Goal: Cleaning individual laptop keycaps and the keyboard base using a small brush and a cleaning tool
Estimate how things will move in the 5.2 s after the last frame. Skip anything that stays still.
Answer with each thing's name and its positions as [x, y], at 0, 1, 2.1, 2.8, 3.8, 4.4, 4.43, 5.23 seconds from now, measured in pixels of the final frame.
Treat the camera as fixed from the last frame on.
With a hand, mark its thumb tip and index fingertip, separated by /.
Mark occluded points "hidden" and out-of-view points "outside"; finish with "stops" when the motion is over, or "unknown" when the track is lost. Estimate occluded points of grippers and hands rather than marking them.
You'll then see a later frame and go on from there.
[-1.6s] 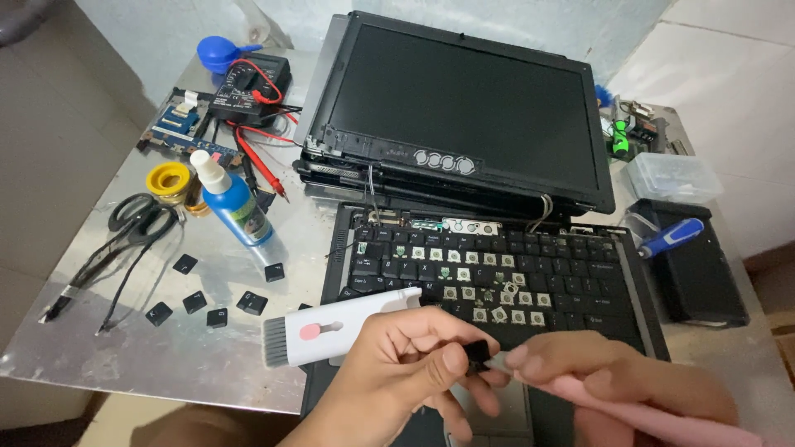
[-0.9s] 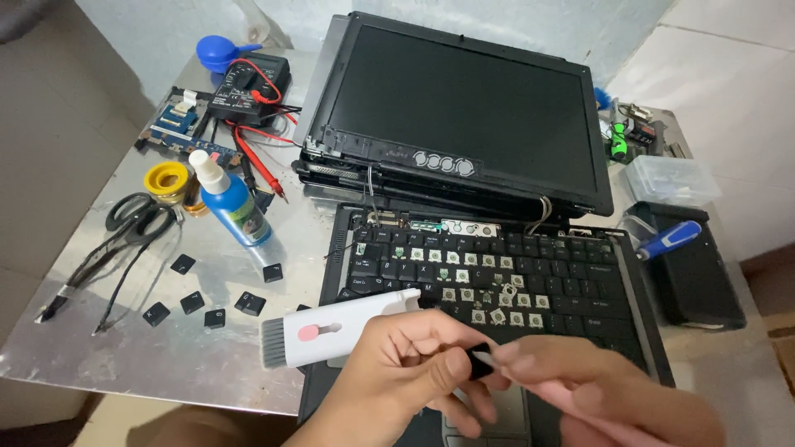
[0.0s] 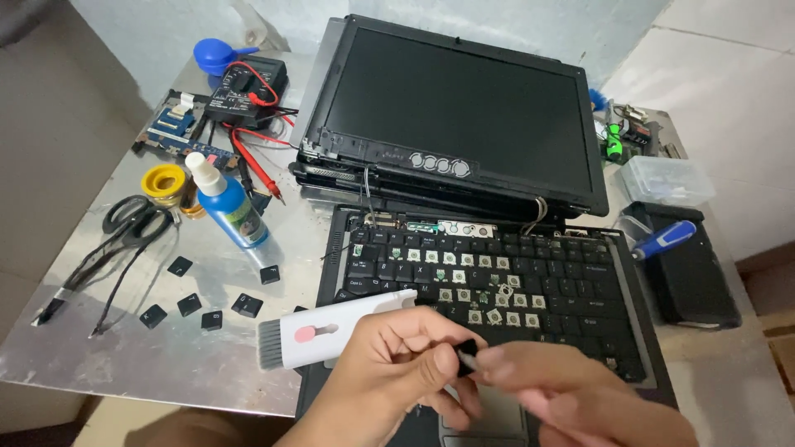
black keycap: [466, 356] [466, 363] [469, 362] [471, 364] [474, 371] [464, 360] stops
pink cleaning pen: [553, 410] [549, 419] [554, 413] [567, 427] [560, 411] [545, 423] stops
right hand: outside/[536, 392] outside/[544, 411] outside/[545, 409] outside/[563, 408] [601, 446]/[546, 388] [566, 442]/[508, 398] [568, 438]/[509, 400] outside/[548, 409]

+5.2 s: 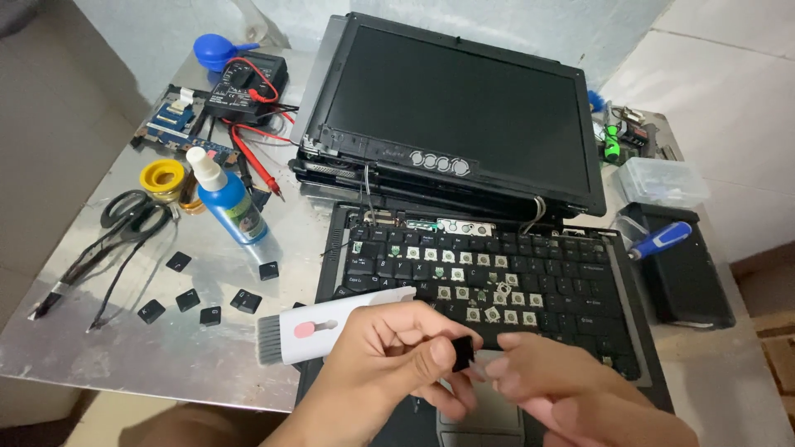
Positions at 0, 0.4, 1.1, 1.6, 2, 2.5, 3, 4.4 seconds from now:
black keycap: [462, 353] [463, 351] [469, 358] [474, 363] [472, 365] [467, 362] [473, 369] [470, 361]
pink cleaning pen: [544, 412] [538, 412] [560, 423] [550, 416] [558, 418] [554, 411] [566, 417] [540, 420]
left hand: [453, 344]/[475, 346] [452, 347]/[473, 345] [461, 353]/[483, 352] stops
right hand: outside/[544, 399] outside/[535, 405] outside/[560, 415] outside/[556, 412] [588, 443]/[534, 391] outside/[554, 407] outside/[546, 391] [553, 446]/[526, 400]

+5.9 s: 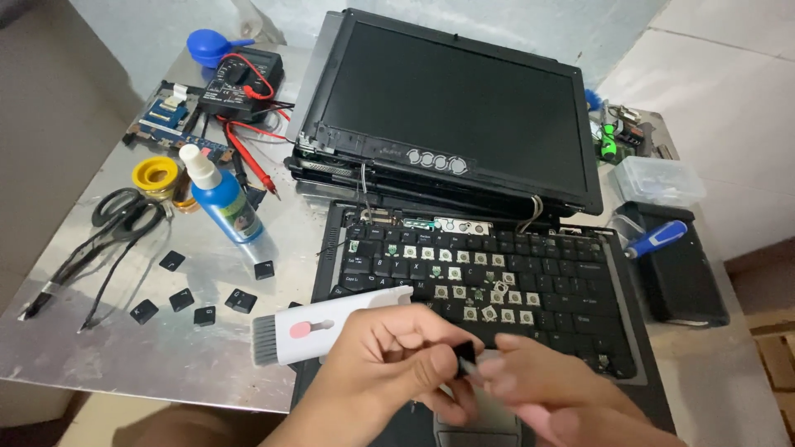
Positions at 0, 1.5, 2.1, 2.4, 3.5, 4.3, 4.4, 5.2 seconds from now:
pink cleaning pen: [538, 418] [547, 410] [582, 405] [578, 418] [616, 401] [612, 400] [613, 397] [613, 405]
left hand: [456, 356]/[476, 350] [462, 357]/[483, 356] [460, 357]/[487, 355] [461, 361]/[485, 361] [470, 348]/[484, 377] [466, 346]/[485, 367] [465, 344]/[485, 362] [461, 346]/[478, 366]
right hand: outside/[540, 407] [572, 419]/[508, 374] outside/[568, 376] outside/[562, 388] [619, 419]/[569, 361] [604, 426]/[569, 367] [666, 432]/[578, 364] [637, 433]/[572, 366]

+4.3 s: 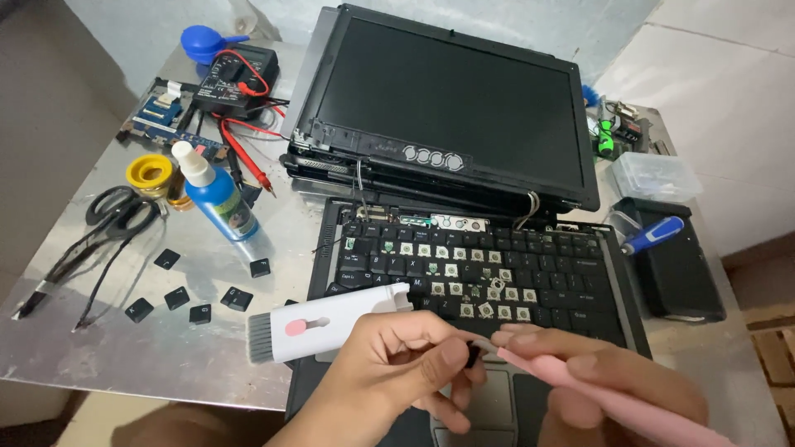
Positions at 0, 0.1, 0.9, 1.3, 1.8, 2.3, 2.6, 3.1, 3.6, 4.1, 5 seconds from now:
black keycap: [472, 355] [471, 352] [468, 353] [467, 351] [468, 348] [475, 347] [477, 343] [480, 346] [476, 340] [474, 340] [463, 355]
pink cleaning pen: [609, 396] [609, 394] [609, 401] [603, 400] [604, 393] [612, 394] [627, 396] [609, 399] [596, 400] [634, 392] [533, 317]
left hand: [463, 343]/[482, 365] [462, 341]/[482, 359] [458, 343]/[475, 363] [456, 342]/[475, 362] [456, 347]/[479, 334] [464, 353]/[476, 335] [466, 353]/[480, 336] [464, 348]/[465, 360] [463, 343]/[477, 336] [462, 343]/[467, 347] [463, 372]/[474, 327]
right hand: [600, 422]/[565, 364] [662, 428]/[574, 361] [633, 429]/[568, 362] [598, 420]/[565, 365] [636, 420]/[575, 360] [586, 394]/[576, 351] [661, 422]/[588, 361] [582, 411]/[563, 364] [577, 414]/[555, 362] [677, 443]/[592, 368] [520, 307]/[518, 306]

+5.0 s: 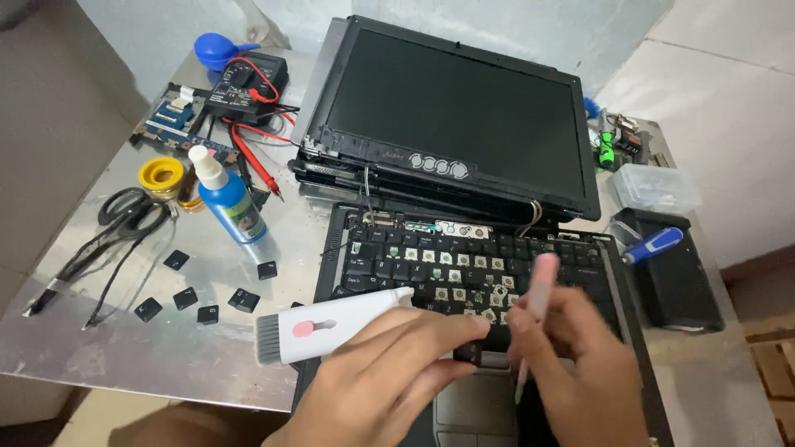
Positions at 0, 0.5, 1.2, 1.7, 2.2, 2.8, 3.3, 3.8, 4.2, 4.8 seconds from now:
black keycap: [467, 353] [421, 320] [355, 273] [348, 267] [385, 230] hidden hidden hidden hidden hidden
pink cleaning pen: [534, 320] [537, 307] [572, 390] [561, 390] hidden hidden hidden hidden hidden hidden
white keyboard brush with pink slider: [334, 325] [334, 325] [334, 325] [334, 325] [334, 325] [349, 342] stops
left hand: [466, 370]/[478, 326] [448, 344]/[456, 316] [369, 281]/[373, 261] [352, 277]/[347, 259] [408, 242]/[384, 240] [408, 230]/[397, 247] [391, 229]/[388, 241] [393, 228]/[384, 237] [399, 252]/[388, 246] [406, 253]/[391, 238]
right hand: [522, 310]/[519, 309] [550, 303]/[509, 312] [553, 353]/[551, 361] [554, 319]/[560, 304] [391, 251]/[395, 217] [420, 242]/[424, 248] [416, 246]/[419, 252] [411, 244]/[422, 250] [407, 246]/[421, 253] [411, 243]/[433, 254]

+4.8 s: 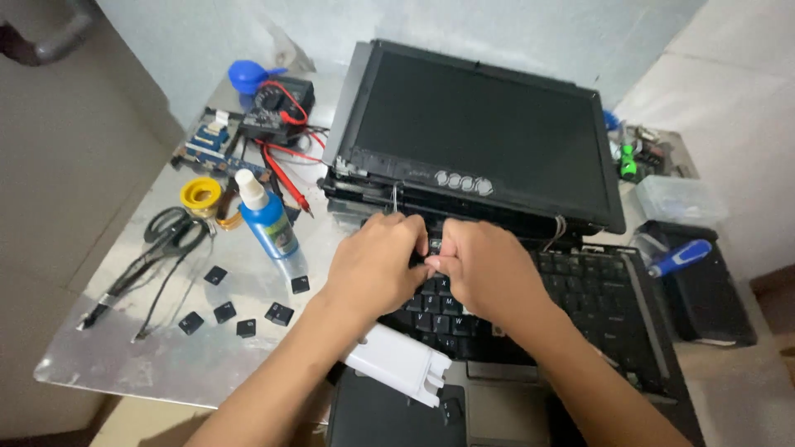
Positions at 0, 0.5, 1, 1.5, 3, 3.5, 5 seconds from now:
white keyboard brush with pink slider: [383, 356] [383, 356] [383, 356] [383, 356] [380, 360] [386, 370] [364, 353]
left hand: [429, 268]/[415, 254] [428, 273]/[418, 245] [429, 274]/[416, 245] [433, 275]/[417, 245] [432, 265]/[419, 247] [434, 262]/[419, 248] [391, 248]/[377, 248]
right hand: [434, 259]/[456, 270] [441, 266]/[439, 251] [442, 273]/[435, 242] [445, 270]/[438, 242] [459, 300]/[439, 271] [452, 322]/[437, 280] [415, 371]/[417, 305]

